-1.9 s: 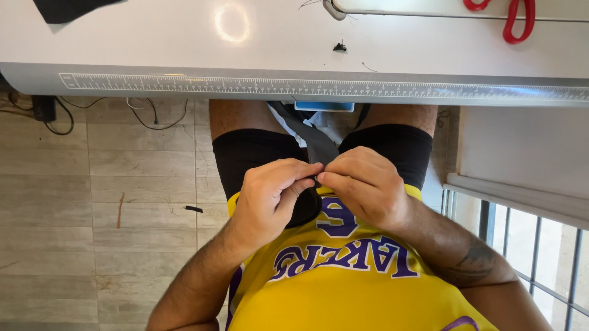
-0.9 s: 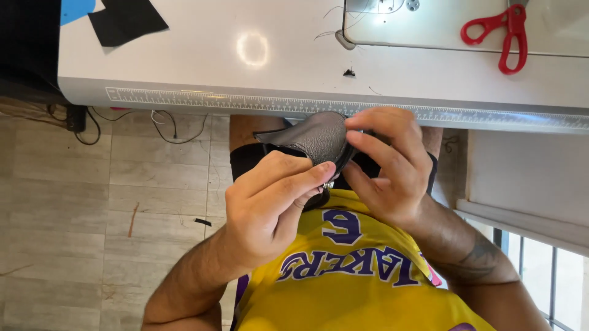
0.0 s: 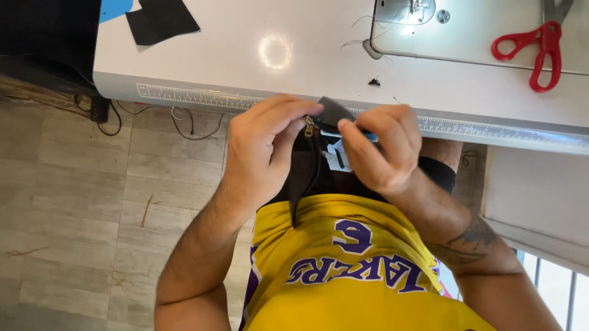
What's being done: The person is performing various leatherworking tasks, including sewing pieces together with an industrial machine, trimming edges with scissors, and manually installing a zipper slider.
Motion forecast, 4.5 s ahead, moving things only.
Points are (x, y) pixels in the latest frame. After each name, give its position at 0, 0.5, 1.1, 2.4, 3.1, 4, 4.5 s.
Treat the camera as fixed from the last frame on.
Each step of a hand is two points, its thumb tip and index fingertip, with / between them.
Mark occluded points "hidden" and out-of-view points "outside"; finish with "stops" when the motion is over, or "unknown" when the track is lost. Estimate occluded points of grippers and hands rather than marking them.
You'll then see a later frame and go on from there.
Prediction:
black leather panel with zipper edge: (302, 173) (306, 88) (279, 74) (261, 64) (260, 61) (256, 56) (254, 52)
black leather panel with zipper edge: (337, 116) outside outside outside outside stops
metal zipper slider: (309, 125) outside (283, 10) (269, 14) stops
left hand: (298, 113)/(321, 110) outside (276, 8)/outside (316, 58)/(279, 26) (316, 57)/(282, 24) (305, 49)/(281, 27) (304, 45)/(271, 25)
right hand: (349, 112)/(345, 120) outside (286, 26)/(297, 10) (280, 16)/(272, 13) (281, 11)/(276, 10) (279, 14)/(274, 14) (278, 18)/(274, 15)

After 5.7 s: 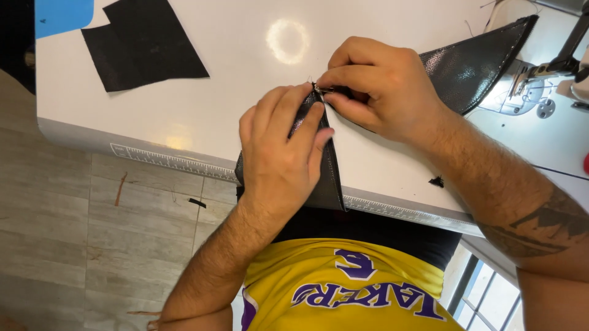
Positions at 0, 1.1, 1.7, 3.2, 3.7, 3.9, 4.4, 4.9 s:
black leather panel with zipper edge: (302, 161) (300, 167) (299, 172) (304, 172) (304, 179) (306, 180) (315, 320) outside
black leather panel with zipper edge: (446, 75) (449, 82) (451, 81) (456, 85) (453, 118) (452, 123) outside outside
metal zipper slider: (318, 89) (316, 87) (317, 90) (324, 93) (328, 106) (328, 106) (360, 302) outside
left hand: (329, 124)/(318, 107) (306, 80)/(302, 91) (303, 82)/(306, 90) (315, 98)/(316, 85) (322, 108)/(314, 100) (310, 106)/(311, 83) (334, 259)/(369, 273) outside
right hand: (324, 91)/(321, 83) (325, 91)/(320, 90) (324, 90)/(323, 83) (335, 87)/(324, 68) (334, 96)/(331, 98) (337, 94)/(334, 92) (370, 311)/(352, 299) outside

